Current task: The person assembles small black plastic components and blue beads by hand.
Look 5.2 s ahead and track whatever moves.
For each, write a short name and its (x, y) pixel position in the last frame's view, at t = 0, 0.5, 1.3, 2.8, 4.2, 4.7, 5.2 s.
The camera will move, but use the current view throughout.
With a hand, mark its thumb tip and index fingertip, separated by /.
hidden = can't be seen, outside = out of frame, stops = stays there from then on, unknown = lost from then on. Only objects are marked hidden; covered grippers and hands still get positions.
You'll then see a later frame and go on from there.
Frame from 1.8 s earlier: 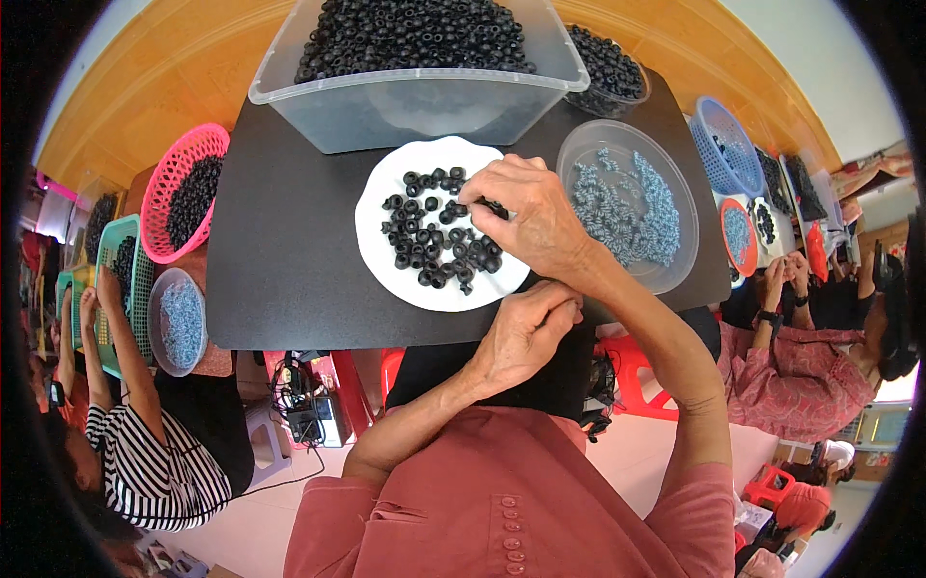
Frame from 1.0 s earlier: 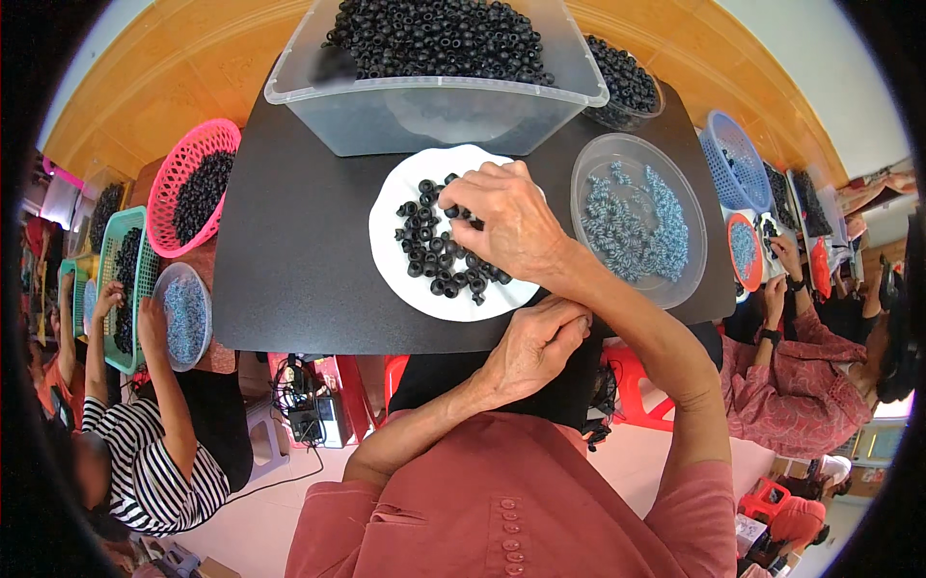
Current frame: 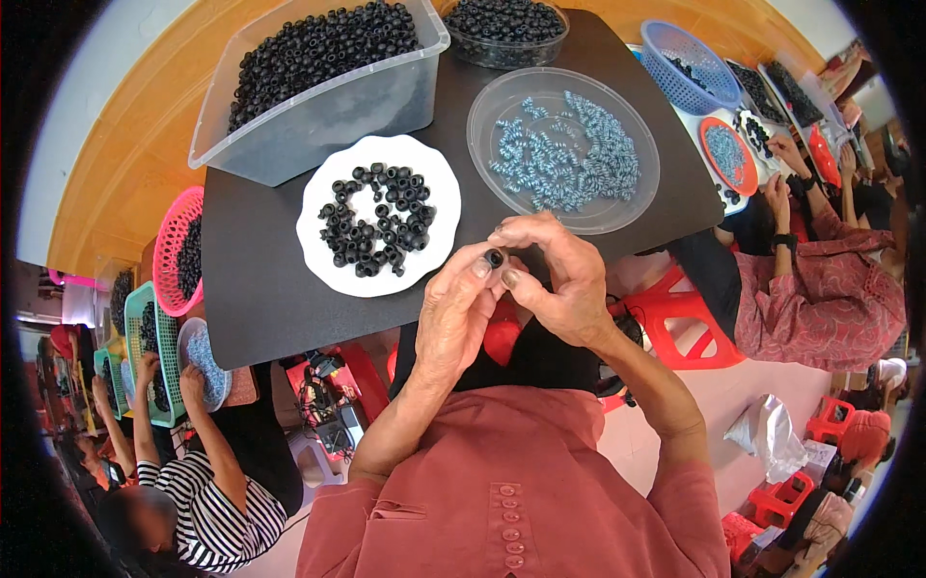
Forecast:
black plastic barrel shell: (493, 259) (498, 284) (499, 263) (506, 269) (503, 255) (504, 258) (525, 279)
small blue spring: hidden hidden hidden (552, 124) (511, 258) (508, 259) hidden
left hand: (476, 264)/(502, 245) (485, 284)/(505, 276) (497, 267)/(506, 262) (504, 275)/(512, 268) (495, 259)/(509, 257) (499, 261)/(510, 259) (516, 288)/(526, 280)
right hand: (512, 273)/(506, 245) (504, 295)/(501, 269) (576, 113)/(564, 103) (563, 131)/(554, 119) (522, 258)/(517, 247) (520, 261)/(512, 251) (455, 209)/(446, 199)

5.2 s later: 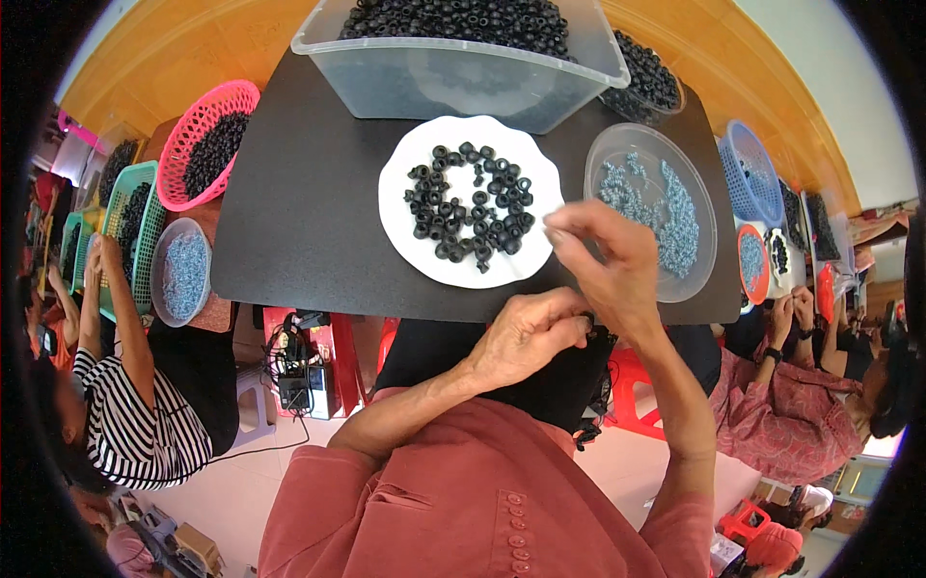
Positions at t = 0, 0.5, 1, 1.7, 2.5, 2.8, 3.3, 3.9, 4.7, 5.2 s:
black plastic barrel shell: (587, 318) (590, 320) (575, 307) (585, 311) (589, 311) (589, 304) stops
small black plastic plunger: hidden hidden (576, 240) (595, 313) (600, 313) (604, 309) stops
left hand: (579, 323)/(586, 319) (587, 331)/(594, 326) (565, 308)/(577, 307) (574, 306)/(594, 310) (584, 310)/(593, 308) (584, 304)/(594, 305) (583, 303)/(594, 305) (585, 301)/(603, 297) (584, 306)/(596, 308) (582, 299)/(599, 293)
right hand: (563, 233)/(559, 221) (463, 198)/(455, 187) (583, 253)/(582, 240) (605, 318)/(605, 311) (610, 319)/(608, 307) (612, 319)/(615, 302) (609, 318)/(613, 303) (612, 317)/(619, 299) (611, 322)/(615, 310) (612, 312)/(617, 296)

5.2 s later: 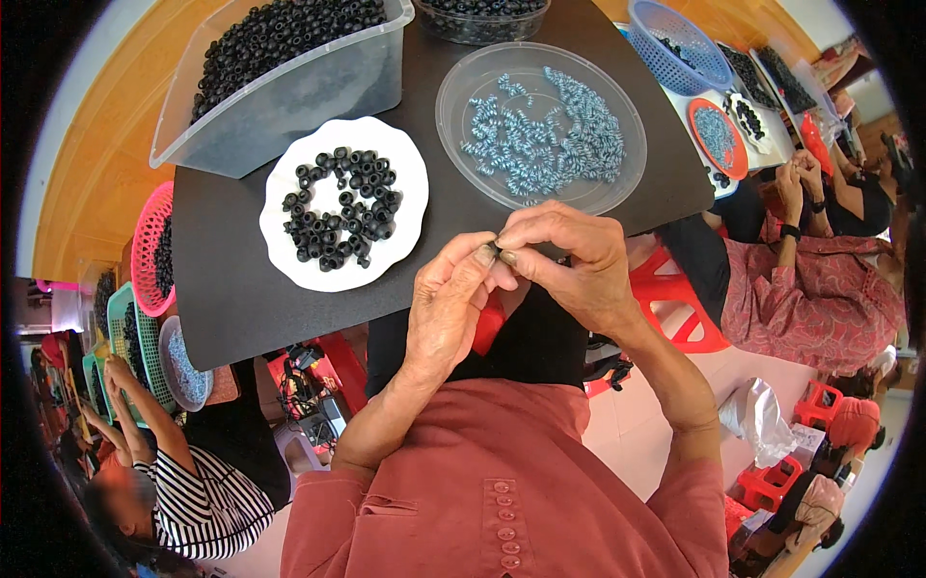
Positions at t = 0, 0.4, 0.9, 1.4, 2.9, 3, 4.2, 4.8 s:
black plastic barrel shell: (492, 250) (489, 243) (501, 248) (505, 247) (532, 296) (530, 297) (502, 335) (503, 333)
small black plastic plunger: (498, 251) (494, 242) (504, 246) (508, 245) hidden hidden (502, 335) (506, 333)
left hand: (479, 254)/(501, 239) (473, 245)/(496, 231) (479, 250)/(503, 238) (482, 251)/(508, 241) (521, 294)/(527, 311) (518, 295)/(528, 312) (480, 324)/(508, 335) (486, 324)/(509, 336)
right hand: (516, 255)/(508, 236) (509, 267)/(503, 219) (498, 268)/(499, 220) (503, 266)/(505, 224) (523, 303)/(532, 277) (521, 306)/(530, 279) (489, 345)/(503, 315) (496, 338)/(510, 317)

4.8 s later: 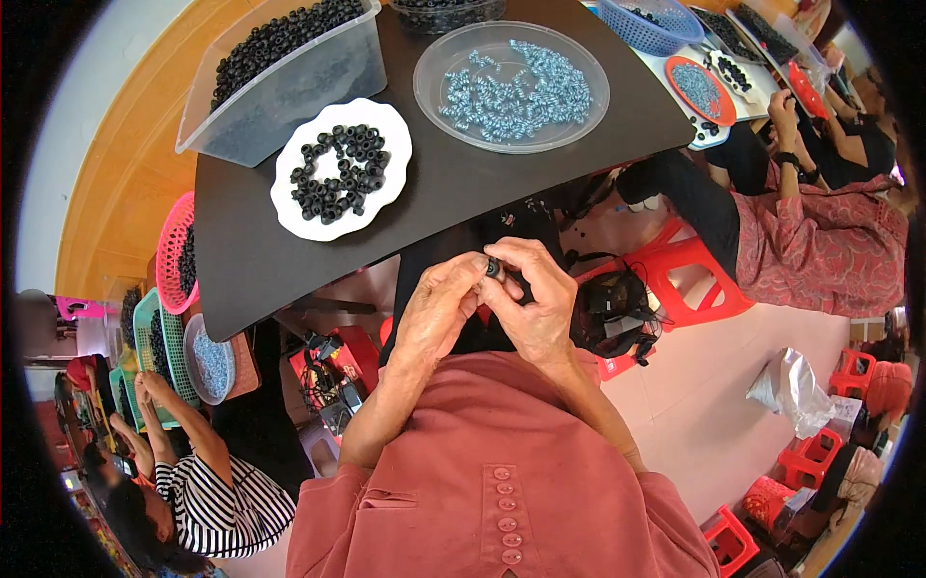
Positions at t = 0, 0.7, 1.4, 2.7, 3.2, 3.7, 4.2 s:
black plastic barrel shell: (493, 269) (497, 226) hidden hidden hidden hidden hidden
small black plastic plunger: (496, 269) (497, 226) hidden hidden hidden hidden hidden
left hand: (476, 260)/(501, 273) (481, 217)/(502, 237) (520, 116)/(537, 115) (484, 207)/(490, 207) stops
right hand: (489, 276)/(496, 248) (490, 266)/(514, 219) (504, 269)/(498, 255) (362, 118)/(358, 113) (359, 140)/(348, 135) (351, 156)/(339, 150) (348, 167)/(336, 159)

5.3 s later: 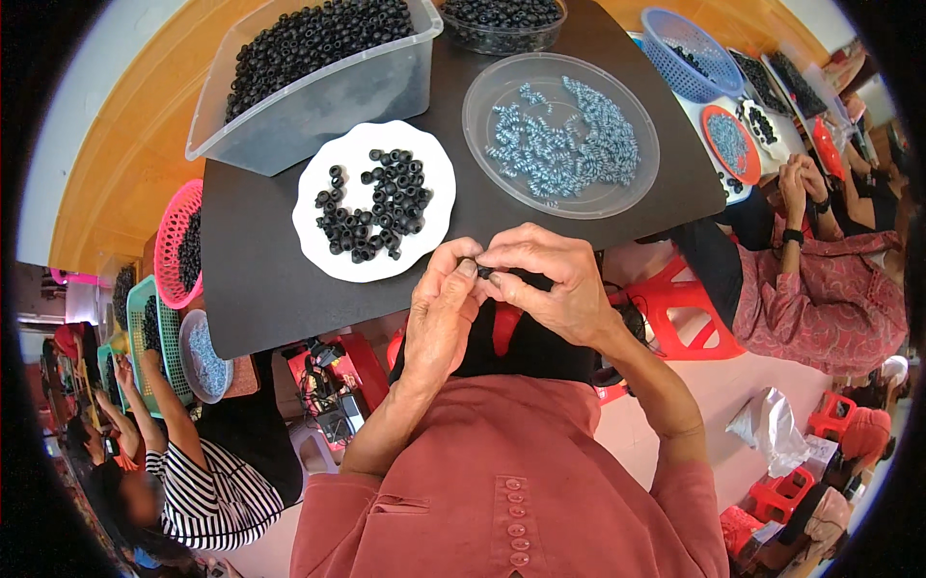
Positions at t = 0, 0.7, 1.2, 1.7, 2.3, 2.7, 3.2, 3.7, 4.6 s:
small blue spring: hidden hidden hidden hidden hidden hidden hidden (564, 97) (491, 264)
left hand: (468, 264)/(482, 247) (485, 287)/(486, 270) (469, 282)/(473, 269) (472, 280)/(480, 263) (472, 276)/(476, 261) (471, 277)/(475, 262) (472, 277)/(475, 261) (471, 273)/(475, 261) (483, 267)/(498, 261)
right hand: (499, 282)/(490, 257) (509, 281)/(509, 269) (488, 240)/(486, 227) (486, 230)/(494, 228) (560, 167)/(554, 154) (580, 112)/(572, 105) (573, 111)/(566, 103) (575, 103)/(569, 97) (506, 268)/(501, 255)

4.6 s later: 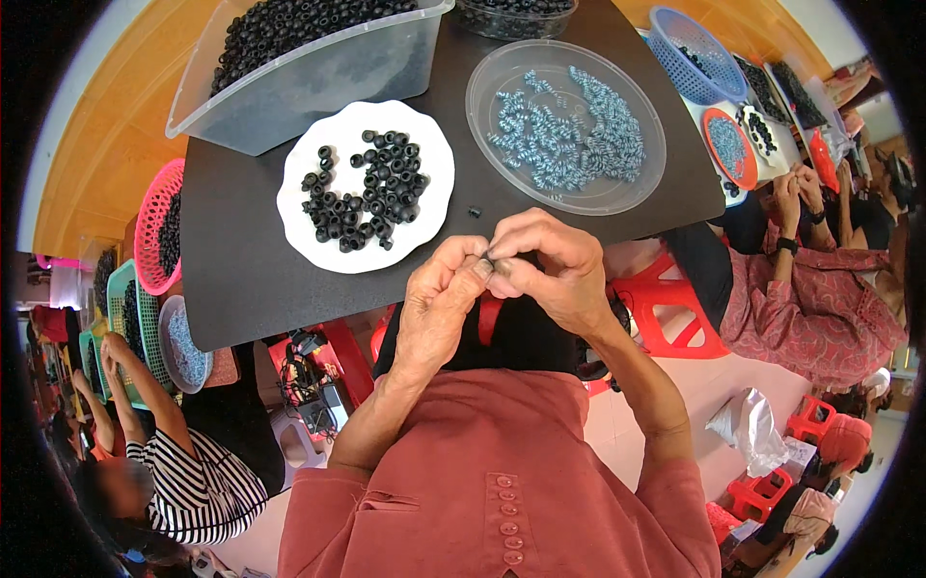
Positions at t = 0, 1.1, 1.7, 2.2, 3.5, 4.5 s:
black plastic barrel shell: (485, 260) (487, 273) (500, 276) (507, 276) (526, 269) (534, 269)
small black plastic plunger: (475, 211) (494, 262) (511, 275) (518, 276) (530, 264) (537, 269)
left hand: (481, 262)/(496, 255) (478, 277)/(492, 267) (495, 282)/(503, 274) (502, 281)/(510, 274) (514, 270)/(532, 259) (516, 262)/(537, 279)
right hand: (505, 264)/(502, 250) (514, 263)/(504, 249) (525, 276)/(514, 264) (529, 277)/(519, 263) (525, 284)/(525, 236) (527, 285)/(530, 242)

